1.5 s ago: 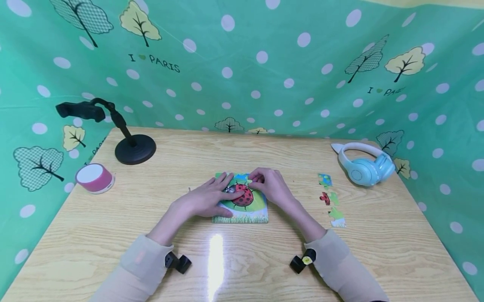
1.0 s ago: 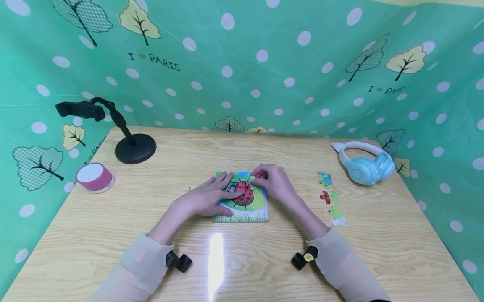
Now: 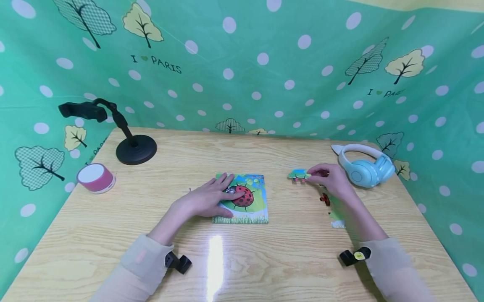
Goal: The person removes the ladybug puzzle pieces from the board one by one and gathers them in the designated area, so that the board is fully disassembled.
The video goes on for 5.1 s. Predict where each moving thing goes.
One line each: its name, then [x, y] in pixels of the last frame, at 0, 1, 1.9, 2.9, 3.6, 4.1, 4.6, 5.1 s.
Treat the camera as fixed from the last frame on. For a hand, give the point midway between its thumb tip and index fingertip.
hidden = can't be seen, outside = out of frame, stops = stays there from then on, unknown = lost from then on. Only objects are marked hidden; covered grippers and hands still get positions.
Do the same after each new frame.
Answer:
right hand: [306, 177] [309, 179] [262, 170] [238, 194] stops

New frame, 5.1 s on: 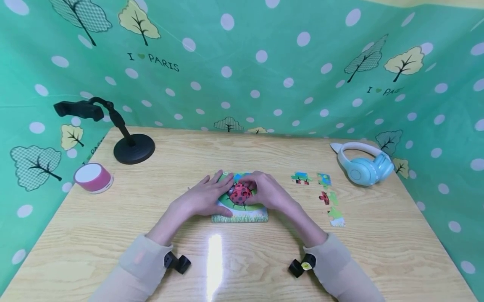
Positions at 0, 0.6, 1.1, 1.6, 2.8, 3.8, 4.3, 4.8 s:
red black-spotted puzzle piece: [241, 192] [267, 186] [293, 188] [304, 190] stops
right hand: [239, 193] [265, 186] [295, 188] [306, 191] [307, 190] [257, 180] [240, 197] [238, 207]

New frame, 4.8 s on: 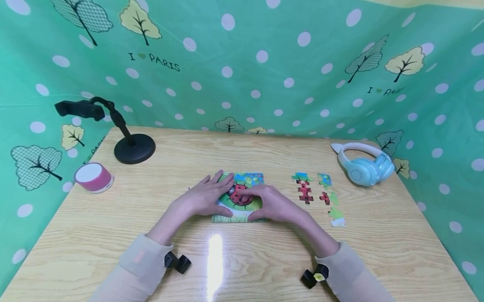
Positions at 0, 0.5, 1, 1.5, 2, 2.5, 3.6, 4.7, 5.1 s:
green and white puzzle piece with ladybug legs: [240, 215] [240, 214] [240, 214] [240, 213] [241, 212] [241, 210] [288, 201] [310, 215] [311, 215]
right hand: [238, 207] [238, 211] [238, 211] [238, 210] [240, 207] [239, 206] [291, 198] [312, 212] [309, 203]

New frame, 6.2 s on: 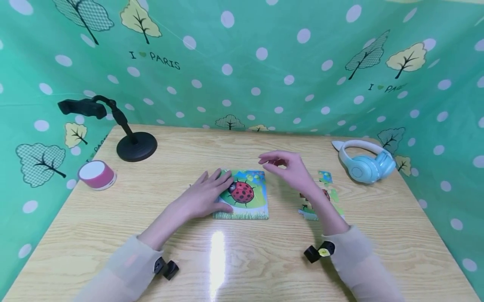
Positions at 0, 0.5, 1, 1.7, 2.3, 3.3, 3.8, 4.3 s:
left hand: [230, 196] [225, 208] stops
right hand: [259, 162] [238, 165] [229, 175] [227, 182] stops

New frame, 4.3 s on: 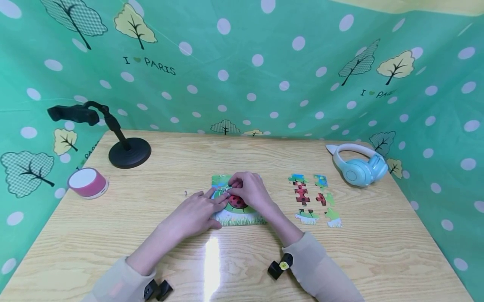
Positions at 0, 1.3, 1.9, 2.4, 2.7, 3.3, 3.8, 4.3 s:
green corner puzzle piece with antennae: [220, 182] [220, 182] [220, 182] [221, 182] [228, 181] [254, 176] [275, 178] [277, 179]
right hand: [225, 190] [227, 191] [227, 191] [230, 189] [233, 188] [257, 182] [279, 183] [281, 185]

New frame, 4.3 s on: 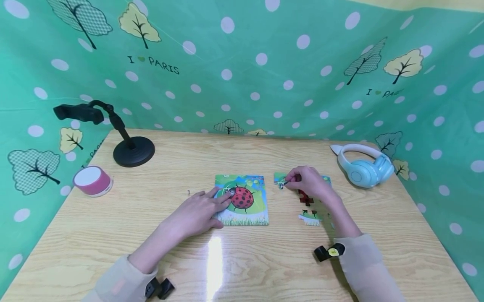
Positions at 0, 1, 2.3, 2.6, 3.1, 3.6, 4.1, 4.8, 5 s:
right hand: [284, 185] [284, 181] [236, 182] [227, 190] [225, 196] stops

